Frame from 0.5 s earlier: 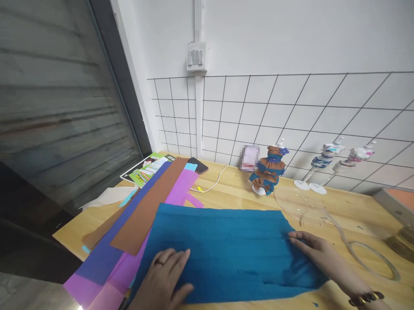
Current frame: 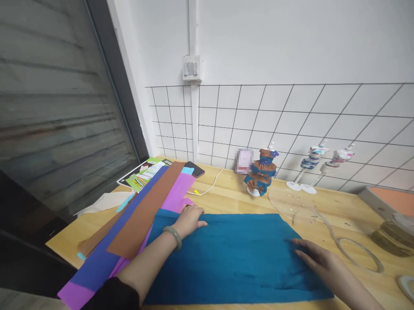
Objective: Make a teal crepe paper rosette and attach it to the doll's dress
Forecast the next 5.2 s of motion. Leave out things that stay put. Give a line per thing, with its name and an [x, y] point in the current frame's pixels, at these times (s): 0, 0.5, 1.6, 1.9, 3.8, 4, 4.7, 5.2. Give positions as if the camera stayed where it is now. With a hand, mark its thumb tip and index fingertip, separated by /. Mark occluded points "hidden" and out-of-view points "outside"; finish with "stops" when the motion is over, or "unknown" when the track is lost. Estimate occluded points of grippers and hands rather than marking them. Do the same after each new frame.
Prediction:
teal crepe paper sheet: [230, 254] [208, 215] [204, 215] [199, 219] [207, 209] stops
yellow and black thread snips: [358, 289] [358, 289] [358, 289] [358, 289] hidden [354, 300] [295, 286] [258, 278]
left hand: [207, 224]/[205, 216] [182, 200]/[179, 205] [200, 207]/[198, 198] [188, 212]/[180, 196] [231, 249]/[225, 248] [227, 253]/[223, 245] [230, 266]/[236, 269] [229, 260]/[236, 265]
right hand: [295, 251]/[289, 243] [288, 234]/[287, 221] [244, 252]/[243, 241] [237, 264]/[234, 257] unknown

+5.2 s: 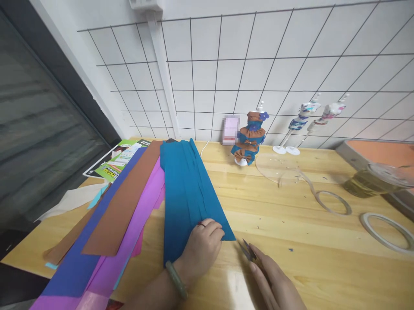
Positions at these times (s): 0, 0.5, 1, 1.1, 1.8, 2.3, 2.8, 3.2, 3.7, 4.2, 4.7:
yellow and black thread snips: [248, 253] [244, 250] [244, 251] [244, 251] [241, 252] [240, 250] [237, 248] stops
left hand: [219, 235]/[225, 238] [221, 238]/[225, 239] [220, 239]/[225, 239] [220, 238]/[225, 240] [221, 239]/[226, 239] [222, 240]/[226, 240] [223, 241]/[222, 245] [224, 240]/[222, 246] [224, 241]/[222, 245] stops
right hand: [252, 265]/[245, 246] [247, 263]/[242, 245] [248, 263]/[244, 246] [248, 263]/[244, 246] [246, 264]/[242, 247] [244, 260]/[240, 245] [240, 258]/[236, 238] [238, 258]/[234, 240] [241, 259]/[237, 239] [245, 264]/[237, 243] [239, 256]/[234, 236]

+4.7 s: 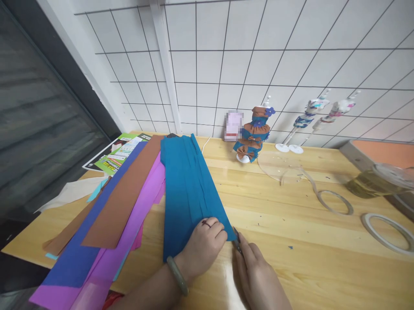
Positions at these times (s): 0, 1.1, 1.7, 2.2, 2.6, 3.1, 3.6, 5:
yellow and black thread snips: [237, 244] [237, 242] [236, 238] [236, 236] stops
right hand: [239, 252]/[234, 232] [241, 250]/[236, 231] [239, 246]/[236, 228] [241, 246]/[236, 226] [246, 251]/[235, 227] [248, 250]/[235, 228] [250, 252]/[237, 229] [243, 246]/[234, 225]

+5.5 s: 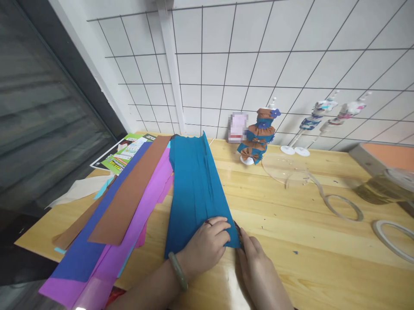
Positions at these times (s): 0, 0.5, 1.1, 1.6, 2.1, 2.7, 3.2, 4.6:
teal crepe paper sheet: [197, 189] [197, 189] [197, 189] [197, 190] [197, 190] [197, 190] [198, 189] [208, 198]
yellow and black thread snips: [239, 236] [239, 237] [239, 236] [238, 233] [238, 233] [237, 234] [249, 244] hidden
left hand: [223, 243]/[229, 245] [225, 242]/[229, 246] [226, 243]/[228, 246] [225, 243]/[228, 246] [225, 242]/[228, 246] [224, 243]/[228, 246] [223, 242]/[230, 245] [240, 209]/[228, 213]
right hand: [245, 250]/[236, 225] [246, 249]/[236, 227] [242, 246]/[234, 225] [246, 250]/[234, 225] [240, 242]/[232, 223] [241, 243]/[232, 226] [249, 254]/[244, 234] unknown

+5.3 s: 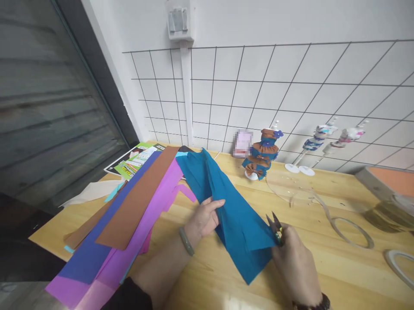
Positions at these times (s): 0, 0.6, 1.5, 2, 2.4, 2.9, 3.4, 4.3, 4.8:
yellow and black thread snips: [277, 229] [279, 243] [252, 261] [253, 262] [249, 248] [248, 245] [247, 243] [245, 240] [244, 237]
left hand: [227, 202]/[231, 197] [234, 216]/[233, 211] [231, 218]/[230, 209] [234, 221]/[234, 212] stops
right hand: [272, 239]/[271, 231] [277, 251]/[270, 254] [246, 239]/[250, 275] [248, 243]/[250, 279] [245, 233]/[250, 270] [245, 234]/[247, 256] [245, 236]/[247, 260] [243, 237]/[244, 256] [244, 234]/[247, 257]

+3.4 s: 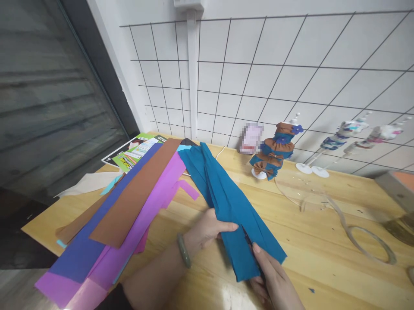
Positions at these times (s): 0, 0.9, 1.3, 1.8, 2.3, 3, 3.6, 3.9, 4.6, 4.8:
yellow and black thread snips: [254, 252] [251, 248] [250, 245] [249, 240] [247, 236] [246, 234] [243, 233] [243, 231] [243, 230] [242, 226]
left hand: [241, 228]/[240, 214] [241, 228]/[240, 214] [242, 228]/[240, 214] [242, 231]/[241, 215] [242, 230]/[241, 214] [242, 231]/[242, 214] [235, 214]/[235, 207] [236, 218]/[235, 207] stops

